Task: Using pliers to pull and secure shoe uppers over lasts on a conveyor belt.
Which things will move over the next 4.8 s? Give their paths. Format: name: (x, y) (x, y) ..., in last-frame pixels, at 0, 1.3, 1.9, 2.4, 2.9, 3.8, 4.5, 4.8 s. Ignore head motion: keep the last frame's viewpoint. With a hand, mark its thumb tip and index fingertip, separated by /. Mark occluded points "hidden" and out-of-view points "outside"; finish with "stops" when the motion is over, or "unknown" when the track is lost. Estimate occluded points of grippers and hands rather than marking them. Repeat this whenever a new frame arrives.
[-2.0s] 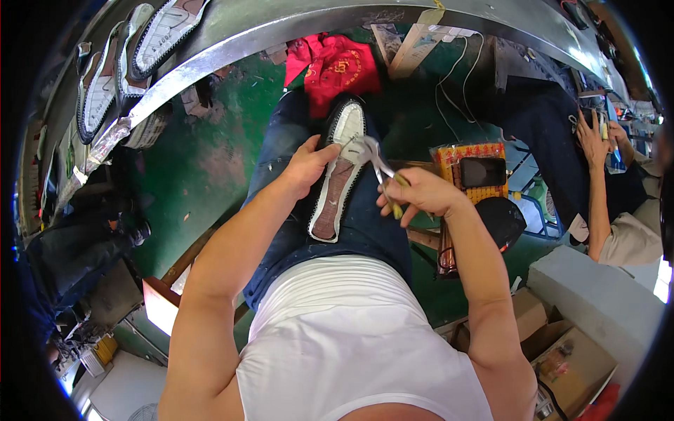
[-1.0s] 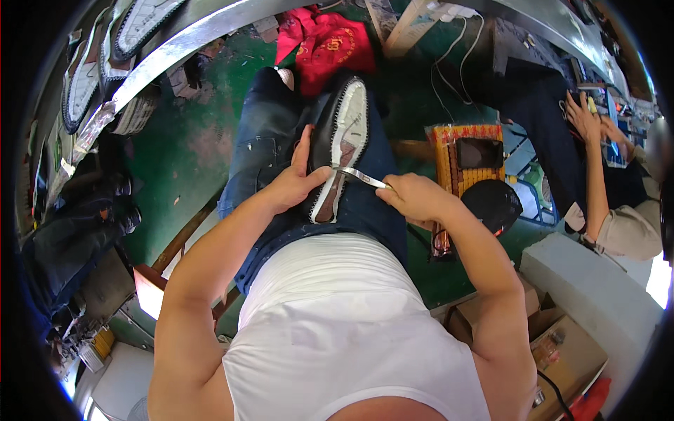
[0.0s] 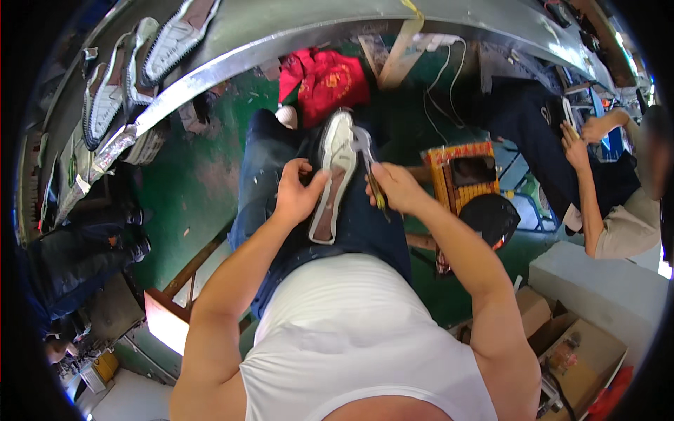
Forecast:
metal lasting pliers with yellowish handles: (371, 168) (361, 179) (356, 196) stops
black lasted shoe with orange laces: (334, 177) outside outside hidden hidden hidden hidden hidden
black lasted shoe with orange laces: (179, 37) (179, 37) (218, 40) (315, 146) (315, 169) (313, 166) (305, 166) (311, 154)
left hand: (330, 180)/(304, 153) outside (206, 52)/(191, 45) (255, 125)/(259, 104) (304, 132)/(308, 137) (271, 136)/(281, 146) (312, 148)/(317, 141) (310, 147)/(313, 145)
right hand: (373, 164)/(369, 183) (374, 195)/(375, 179) (369, 164)/(358, 165) (347, 206)/(353, 146) (330, 163)/(330, 180) (332, 133)/(333, 130) (305, 110)/(298, 111) (326, 126)/(321, 138)

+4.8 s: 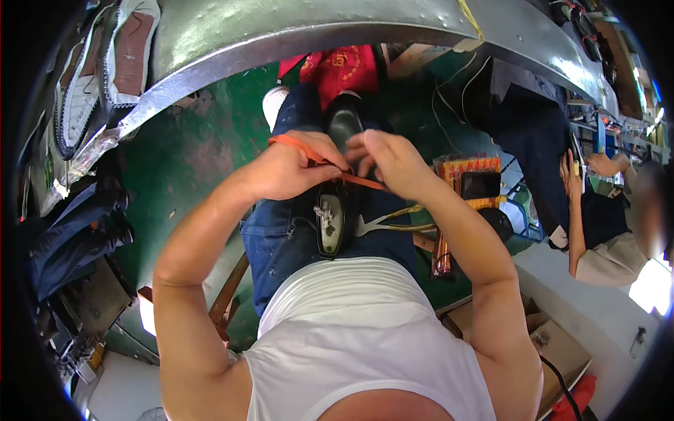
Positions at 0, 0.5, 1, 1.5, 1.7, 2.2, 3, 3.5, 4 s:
metal lasting pliers with yellowish handles: (383, 222) (383, 222) (383, 222) (383, 222) (383, 222) (383, 222) (421, 216) (419, 206) (398, 234)
black lasted shoe with orange laces: (338, 177) (338, 175) (339, 177) (337, 178) (337, 178) (338, 180) (318, 200) (330, 172) (350, 207)
left hand: (337, 167)/(339, 164) (269, 206)/(267, 202) (289, 190)/(288, 196) (285, 203)/(285, 204) (307, 184)/(319, 187) (317, 172)/(321, 172) (177, 161)/(280, 106) (375, 123)/(363, 109) (354, 192)/(351, 135)
right hand: (355, 143)/(344, 150) (387, 162)/(376, 160) (393, 161)/(392, 160) (354, 153)/(347, 166) (335, 175)/(333, 182) (346, 179)/(343, 177) (424, 224)/(422, 210) (399, 211)/(391, 214) (388, 247)/(372, 234)

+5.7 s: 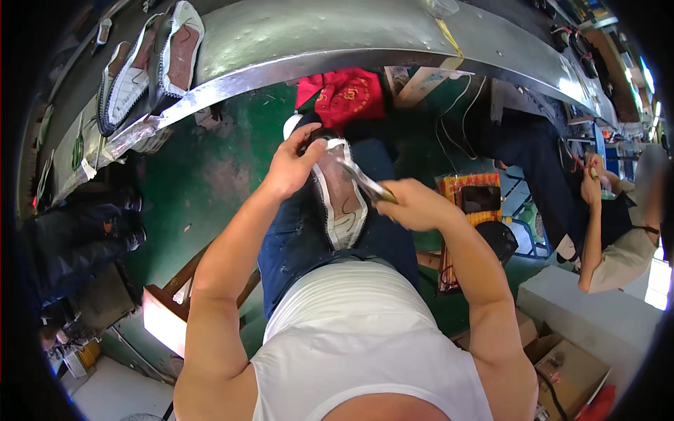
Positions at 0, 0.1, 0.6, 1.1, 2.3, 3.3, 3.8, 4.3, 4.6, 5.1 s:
metal lasting pliers with yellowish handles: (365, 182) (386, 180) (436, 293) (407, 247) (403, 145) (373, 226) (386, 210) (392, 175) (385, 180) (419, 209)
black lasted shoe with orange laces: (339, 193) (339, 192) (371, 258) (369, 259) (359, 199) (363, 199) (368, 192) (369, 196) (367, 197) (362, 191)
left hand: (321, 142)/(317, 127) (324, 153)/(320, 130) (370, 298)/(373, 272) (373, 298)/(372, 269) (339, 174)/(338, 184) (329, 192)/(335, 187) (349, 202)/(344, 177) (361, 215)/(367, 184) (357, 223)/(354, 184) (327, 227)/(328, 175)
right hand: (380, 210)/(382, 203) (384, 211)/(384, 202) (379, 281)/(399, 261) (381, 272)/(385, 238) (388, 163)/(390, 156) (387, 241)/(391, 232) (399, 224)/(401, 209) (391, 200)/(401, 199) (389, 192)/(402, 193) (417, 216)/(408, 222)

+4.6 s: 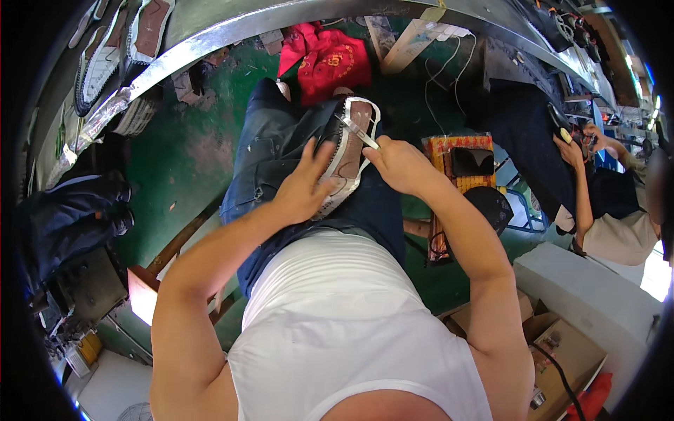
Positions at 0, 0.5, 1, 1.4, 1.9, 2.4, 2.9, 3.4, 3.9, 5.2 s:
metal lasting pliers with yellowish handles: (361, 135) (401, 167) (389, 172) (354, 175) (354, 157) (341, 161) (368, 157) (347, 127) (357, 190) (356, 144)
black lasted shoe with orange laces: (344, 156) (335, 147) (328, 156) (329, 155) (337, 155) (331, 152) (333, 154) (334, 157) (334, 159) (330, 153)
left hand: (334, 184)/(329, 142) (298, 188)/(296, 130) (331, 164)/(324, 110) (308, 153)/(310, 147) (322, 156)/(320, 154) (313, 134)/(318, 125) (326, 133)/(329, 130) (335, 140)/(331, 137) (335, 140)/(331, 134) (325, 190)/(301, 147)
right hand: (368, 150)/(384, 152) (400, 175)/(391, 184) (387, 197)/(387, 193) (365, 202)/(362, 200) (370, 184)/(373, 174) (344, 183)/(352, 182) (378, 182)/(370, 189) (355, 144)/(370, 150) (368, 207)/(379, 199) (355, 143)/(362, 161)

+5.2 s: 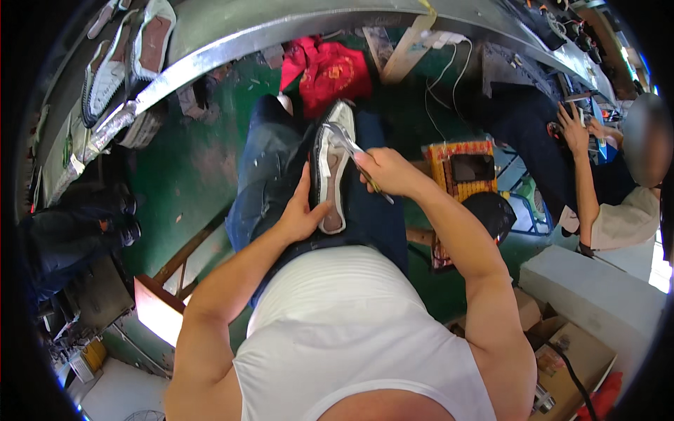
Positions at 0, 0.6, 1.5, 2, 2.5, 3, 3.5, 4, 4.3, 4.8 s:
metal lasting pliers with yellowish handles: (356, 156) (366, 173) (364, 215) (366, 186) stops
black lasted shoe with orange laces: (333, 166) outside outside outside outside outside hidden hidden hidden hidden
black lasted shoe with brown laces: (152, 44) (152, 44) (167, 59) (234, 78) (313, 148) (325, 173) (331, 181) stops
left hand: (329, 202)/(304, 161) outside (159, 5)/(145, 23) (164, 37)/(202, 19) (290, 105)/(303, 113) (320, 136)/(315, 145) (317, 155)/(326, 163) (315, 130)/(325, 137) (342, 150)/(345, 152) (331, 166)/(336, 160)
right hand: (356, 156)/(364, 174) (372, 189)/(379, 191) (374, 230)/(383, 212) (342, 156)/(309, 164) (338, 208)/(334, 171) (368, 160)/(364, 183) (349, 82)/(337, 74) (344, 178)/(349, 185) (356, 165)/(358, 178) (350, 123)/(335, 121)

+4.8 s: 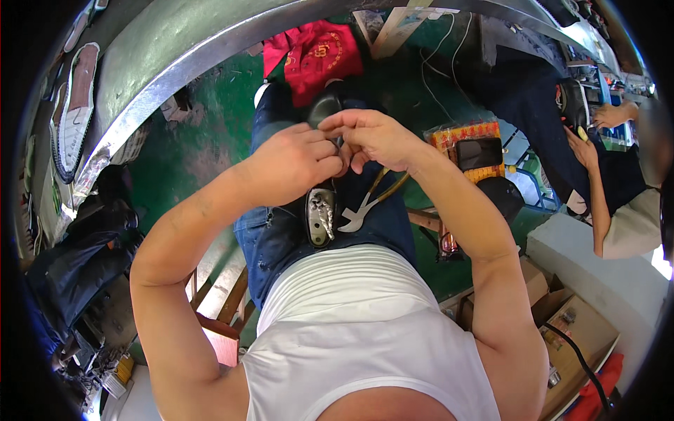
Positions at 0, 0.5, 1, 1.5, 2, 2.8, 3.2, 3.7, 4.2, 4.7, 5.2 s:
metal lasting pliers with yellowish handles: (369, 203) (369, 203) (369, 203) (369, 203) (369, 203) (364, 204) (411, 177) (393, 165) (356, 120) (358, 73) (352, 184)
black lasted shoe with brown laces: (325, 174) (326, 167) (322, 165) (323, 169) (322, 162) (322, 170) (283, 191) (313, 163) (317, 173) (320, 179) (314, 187)
left hand: (325, 180)/(329, 172) (315, 171)/(322, 160) (253, 183)/(222, 143) (287, 175)/(286, 179) (309, 173)/(320, 166) (320, 96)/(321, 111) (147, 126)/(233, 79) (329, 101)/(328, 85) (296, 161)/(304, 90) (320, 145)/(318, 96) (293, 141)/(293, 104)
right hand: (340, 127)/(322, 125) (333, 152)/(320, 145) (357, 150)/(343, 146) (382, 183)/(385, 178) (319, 186)/(323, 188) (380, 213)/(370, 178) (413, 196)/(414, 194) (388, 195)/(377, 176) (345, 157)/(346, 138) (355, 115)/(351, 96) (347, 214)/(339, 211)

